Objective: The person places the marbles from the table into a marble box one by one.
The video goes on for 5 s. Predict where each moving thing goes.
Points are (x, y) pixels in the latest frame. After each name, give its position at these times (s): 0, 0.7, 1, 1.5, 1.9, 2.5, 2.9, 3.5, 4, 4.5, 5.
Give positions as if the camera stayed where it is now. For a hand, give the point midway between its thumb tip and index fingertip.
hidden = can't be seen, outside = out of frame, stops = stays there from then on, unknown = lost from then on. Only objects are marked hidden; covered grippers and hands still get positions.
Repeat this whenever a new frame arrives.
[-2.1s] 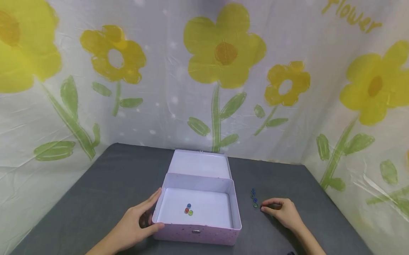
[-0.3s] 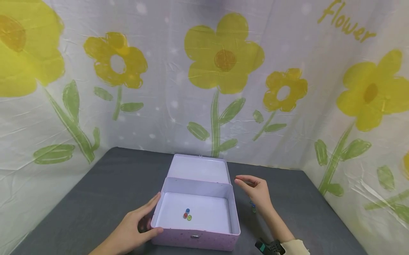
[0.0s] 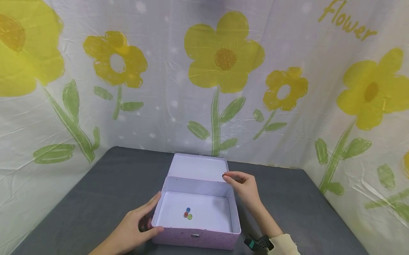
red glass marble: (223, 175) (206, 177) (200, 178) (196, 178) (192, 187) (193, 202) (195, 205) (190, 205) stops
right hand: (220, 176) (204, 178) (199, 179) (195, 179) (190, 188) (192, 201) (193, 204) (193, 195) (211, 187) (234, 189) (254, 193)

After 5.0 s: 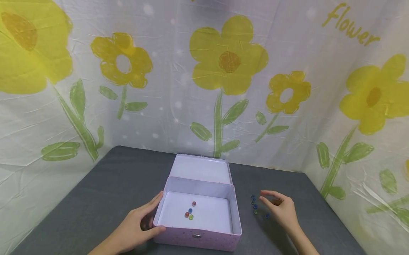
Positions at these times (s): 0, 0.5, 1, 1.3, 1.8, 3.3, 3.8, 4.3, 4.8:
blue glass marble: (267, 216) hidden hidden hidden hidden (268, 214) (266, 205) (263, 189) (252, 176)
right hand: (256, 195) (256, 204) (255, 209) (255, 210) (254, 211) (263, 212) (262, 203) (260, 187) (249, 176)

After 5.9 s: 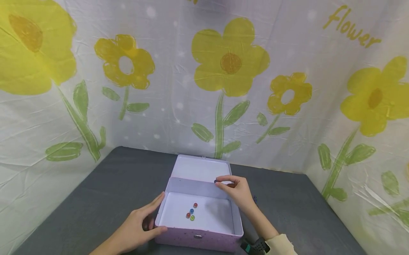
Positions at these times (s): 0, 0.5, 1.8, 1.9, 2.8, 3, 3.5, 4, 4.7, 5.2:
blue glass marble: (215, 181) (205, 184) (197, 201) (198, 203) (198, 208) (190, 208) stops
right hand: (212, 182) (201, 184) (195, 201) (196, 203) (198, 205) (198, 201) (212, 191) (239, 190) (258, 198) (254, 205)

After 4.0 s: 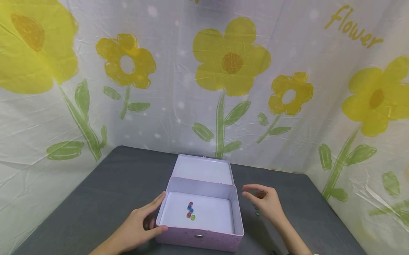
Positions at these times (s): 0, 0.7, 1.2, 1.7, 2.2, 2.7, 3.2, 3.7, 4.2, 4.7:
blue glass marble: (257, 208) (257, 208) (257, 208) (258, 207) (257, 206) (256, 206) (256, 197) (252, 186) (242, 180) (229, 176)
right hand: (239, 190) (259, 197) (254, 205) (254, 206) (253, 207) (253, 205) (253, 196) (249, 186) (238, 180) (227, 177)

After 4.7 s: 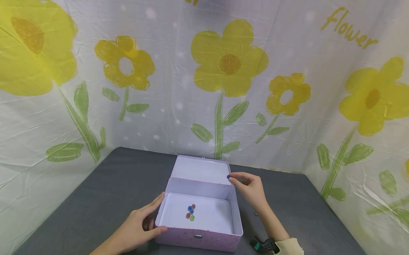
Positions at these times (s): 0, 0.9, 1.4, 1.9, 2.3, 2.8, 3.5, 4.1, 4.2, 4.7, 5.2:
blue glass marble: (228, 176) (207, 178) (198, 182) (197, 196) (199, 203) (201, 208) (188, 209) stops
right hand: (226, 177) (204, 178) (196, 182) (195, 195) (197, 202) (199, 207) (210, 189) (238, 190) (242, 192) (251, 200) (252, 205)

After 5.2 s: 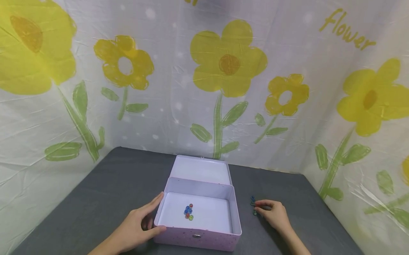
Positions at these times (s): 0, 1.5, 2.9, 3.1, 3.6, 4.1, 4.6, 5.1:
green glass marble: (255, 213) (254, 207) (231, 184) (224, 182) (209, 178) (201, 179) (198, 185) (196, 195)
right hand: (251, 205) (251, 205) (228, 185) (221, 182) (206, 178) (198, 179) (195, 186) (192, 195)

